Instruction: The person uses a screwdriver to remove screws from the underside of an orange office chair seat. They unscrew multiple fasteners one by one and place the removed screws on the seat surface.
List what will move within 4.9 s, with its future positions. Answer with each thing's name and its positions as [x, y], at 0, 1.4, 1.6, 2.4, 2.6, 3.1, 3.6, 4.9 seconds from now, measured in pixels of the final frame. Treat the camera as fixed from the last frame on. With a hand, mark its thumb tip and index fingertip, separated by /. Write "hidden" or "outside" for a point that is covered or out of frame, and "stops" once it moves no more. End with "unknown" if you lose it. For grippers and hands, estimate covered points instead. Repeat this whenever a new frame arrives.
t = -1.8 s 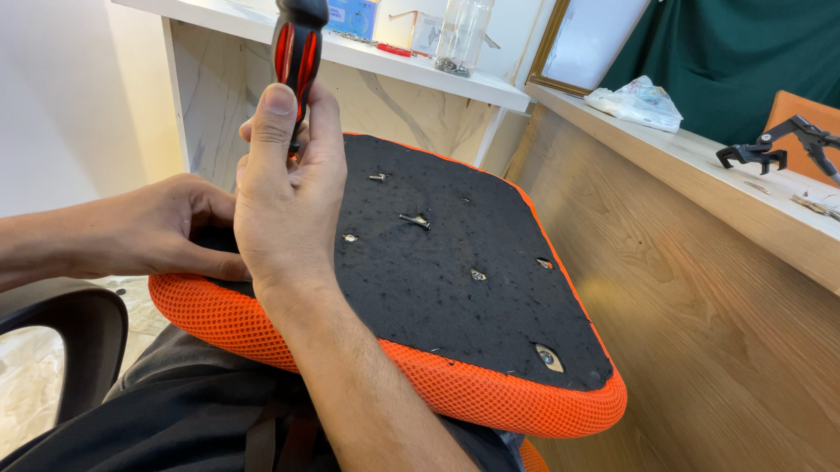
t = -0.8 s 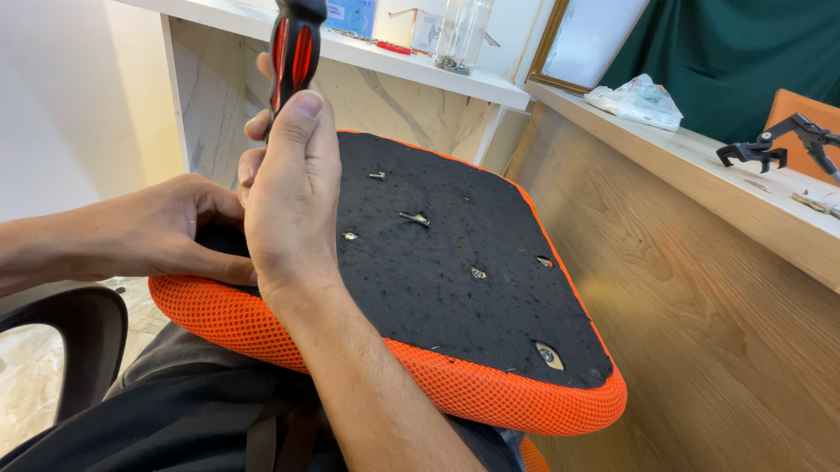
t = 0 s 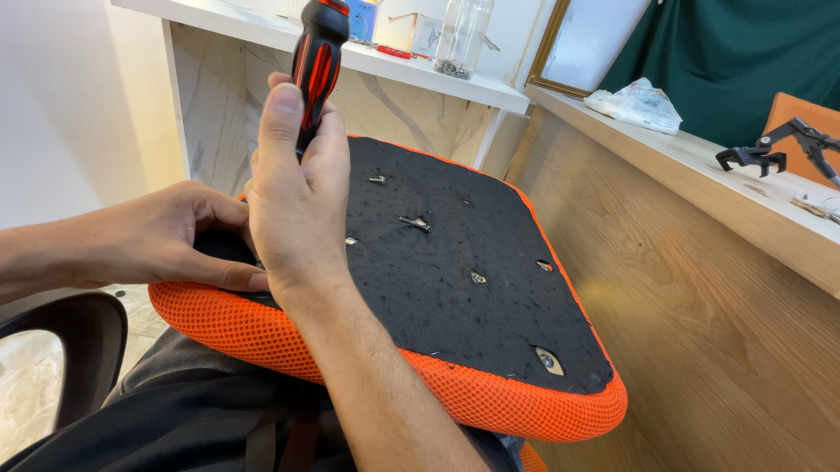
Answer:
red and black screwdriver: [310, 115] [290, 123] [301, 130] [318, 126] [333, 127] [363, 145] [331, 127] [259, 112]
left hand: [264, 286]/[258, 271] [231, 270]/[273, 231] [233, 267]/[276, 225] [261, 288]/[256, 277] [254, 274]/[270, 265] [249, 275]/[258, 267] [249, 279]/[259, 270] [249, 269]/[246, 258]
right hand: [286, 83]/[266, 79] [252, 99]/[265, 93] [271, 97]/[266, 109] [293, 98]/[284, 115] [314, 94]/[304, 86] [386, 106]/[369, 87] [323, 89]/[306, 89] [224, 83]/[226, 104]

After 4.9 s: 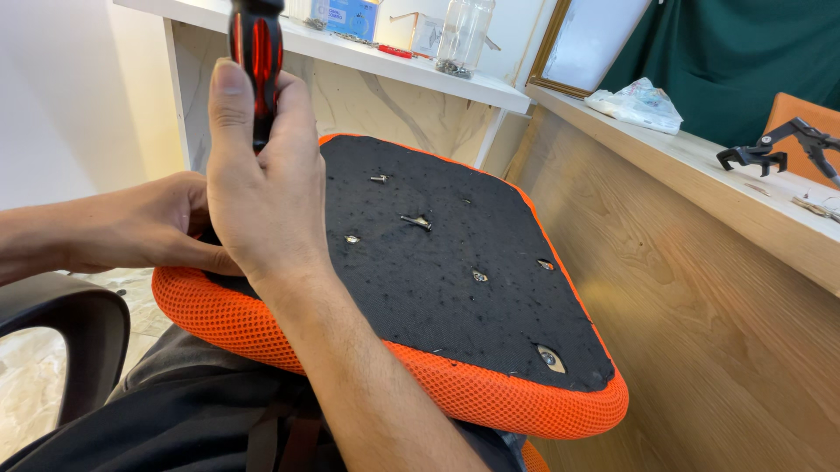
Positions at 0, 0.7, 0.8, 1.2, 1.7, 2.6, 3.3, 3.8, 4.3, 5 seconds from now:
red and black screwdriver: [261, 108] [258, 105] [257, 101] [268, 105] [264, 109] [283, 116] [268, 109] [276, 110] [285, 115] [308, 129]
left hand: [250, 266]/[247, 254] [255, 282]/[238, 268] [256, 284]/[238, 267] [259, 283]/[238, 271] [258, 284]/[245, 266] [259, 284]/[253, 272] [253, 281]/[241, 267] [265, 284]/[250, 275] [261, 283]/[269, 269] [259, 280]/[253, 268]
right hand: [227, 78]/[228, 100] [256, 56]/[221, 84] [217, 54]/[236, 86] [239, 65]/[251, 89] [219, 84]/[258, 91] [276, 87]/[252, 84] [258, 86]/[249, 83] [269, 88]/[258, 83] [284, 88]/[252, 81] [342, 86]/[282, 107]

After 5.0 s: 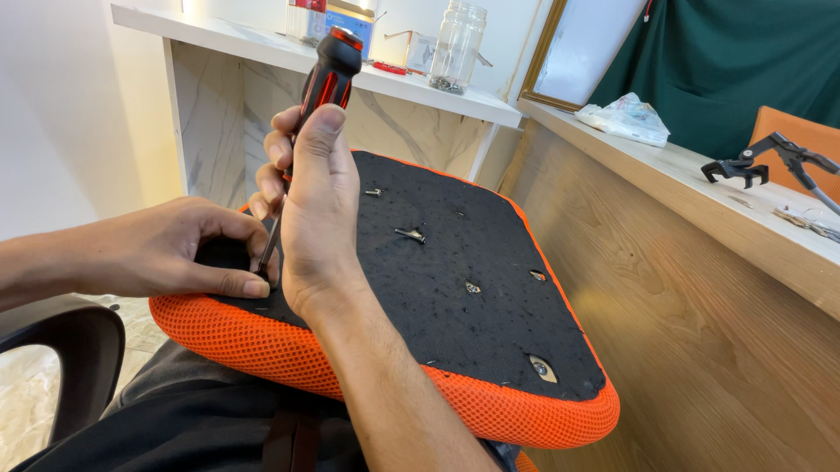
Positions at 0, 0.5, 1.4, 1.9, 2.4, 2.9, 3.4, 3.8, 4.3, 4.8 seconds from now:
red and black screwdriver: [306, 144] [289, 139] [292, 147] [311, 150] [305, 140] [300, 133] [286, 125] [283, 129] [297, 137] [273, 127]
right hand: [339, 104]/[280, 122] [342, 103]/[268, 112] [275, 104]/[252, 96] [297, 109]/[278, 96] [284, 108]/[270, 92] [276, 106]/[271, 83] [300, 99]/[254, 80] [262, 101]/[247, 99] [295, 94]/[258, 89] [294, 93]/[235, 85]

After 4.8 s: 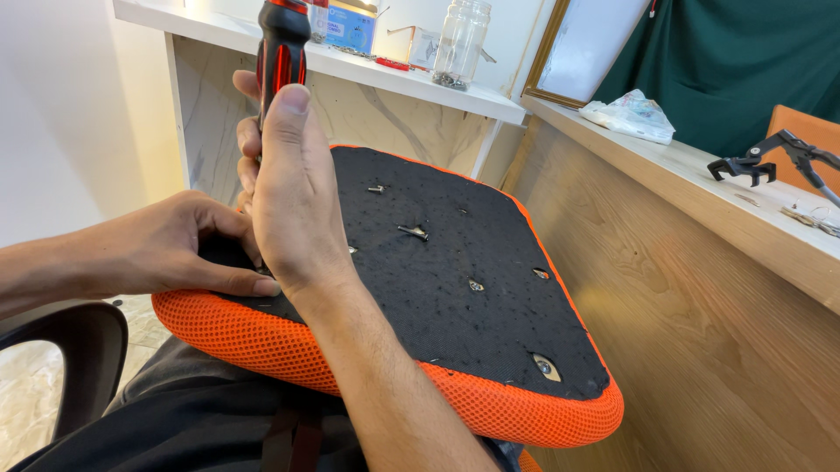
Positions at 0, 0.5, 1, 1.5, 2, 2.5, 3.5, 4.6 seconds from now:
left hand: [272, 294]/[258, 283] [270, 294]/[256, 281] [275, 299]/[256, 284] [276, 290]/[262, 279] [275, 285]/[255, 274] [261, 289]/[256, 268] [266, 293]/[271, 268] [217, 223]/[247, 205]
right hand: [296, 88]/[237, 80] [269, 92]/[222, 96] [284, 96]/[252, 105] [269, 98]/[257, 106] [236, 95]/[252, 106] [223, 95]/[248, 107] [290, 90]/[241, 81] [249, 101]/[254, 113]

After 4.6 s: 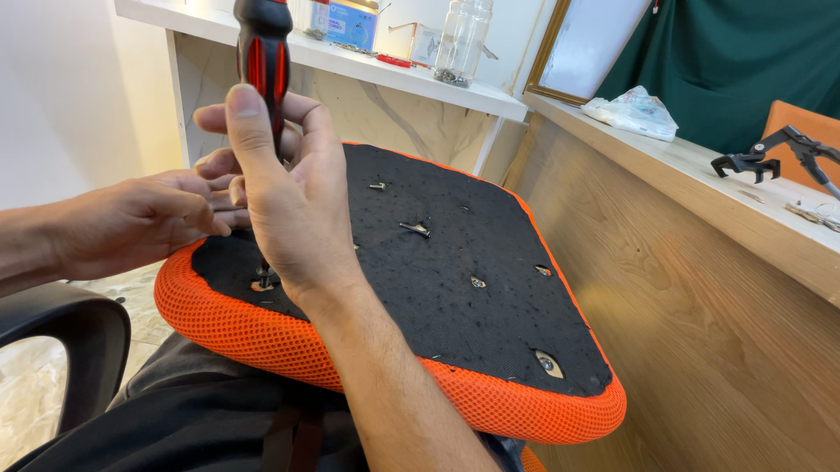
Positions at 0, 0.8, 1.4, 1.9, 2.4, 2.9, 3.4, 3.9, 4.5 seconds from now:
red and black screwdriver: [268, 123] [283, 127] [278, 127] [306, 143] [301, 141] [304, 143] [309, 144] [317, 150] [295, 143]
left hand: [216, 220]/[246, 203] [216, 231]/[265, 184] [237, 300]/[284, 224] [248, 288]/[265, 265] [251, 280]/[258, 269] [251, 277]/[253, 271] [250, 280]/[259, 267] [250, 284]/[261, 268] [255, 285]/[267, 270]
right hand: [246, 95]/[252, 109] [307, 89]/[247, 78] [259, 108]/[259, 109] [314, 111]/[286, 113] [298, 98]/[277, 117] [335, 101]/[274, 100] [346, 99]/[276, 88] [352, 106]/[298, 90] [301, 104]/[266, 109]

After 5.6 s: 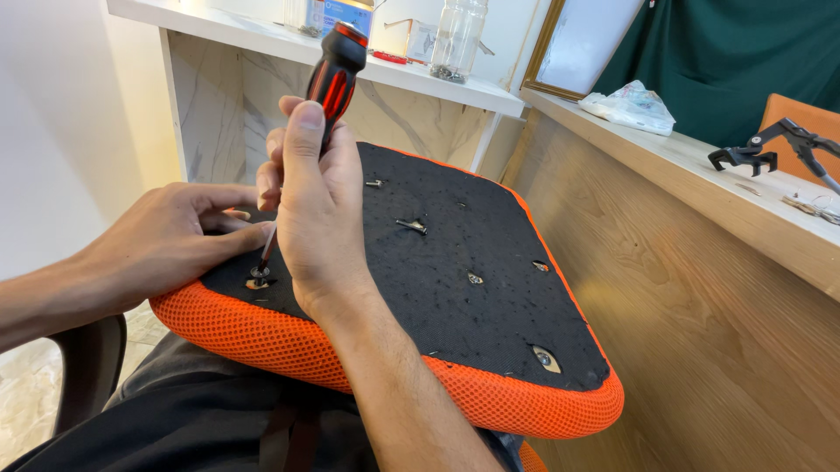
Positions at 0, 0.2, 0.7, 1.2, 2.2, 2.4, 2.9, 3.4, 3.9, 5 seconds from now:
red and black screwdriver: [307, 144] [296, 142] [287, 136] [278, 132] [286, 138] [291, 143] [291, 140] [284, 136] [289, 137] [281, 137]
left hand: [270, 234]/[272, 218] [272, 237]/[277, 227] [272, 236]/[287, 201] [282, 248]/[277, 238] [281, 254]/[288, 231] [285, 259]/[286, 232] [279, 259]/[284, 240] stops
right hand: [310, 97]/[278, 97] [320, 103]/[275, 102] [296, 99]/[269, 106] [283, 97]/[248, 97] [280, 116]/[258, 114] [319, 102]/[262, 90] [333, 107]/[276, 83] [310, 101]/[253, 90] [312, 104]/[266, 101] [281, 110]/[253, 100]

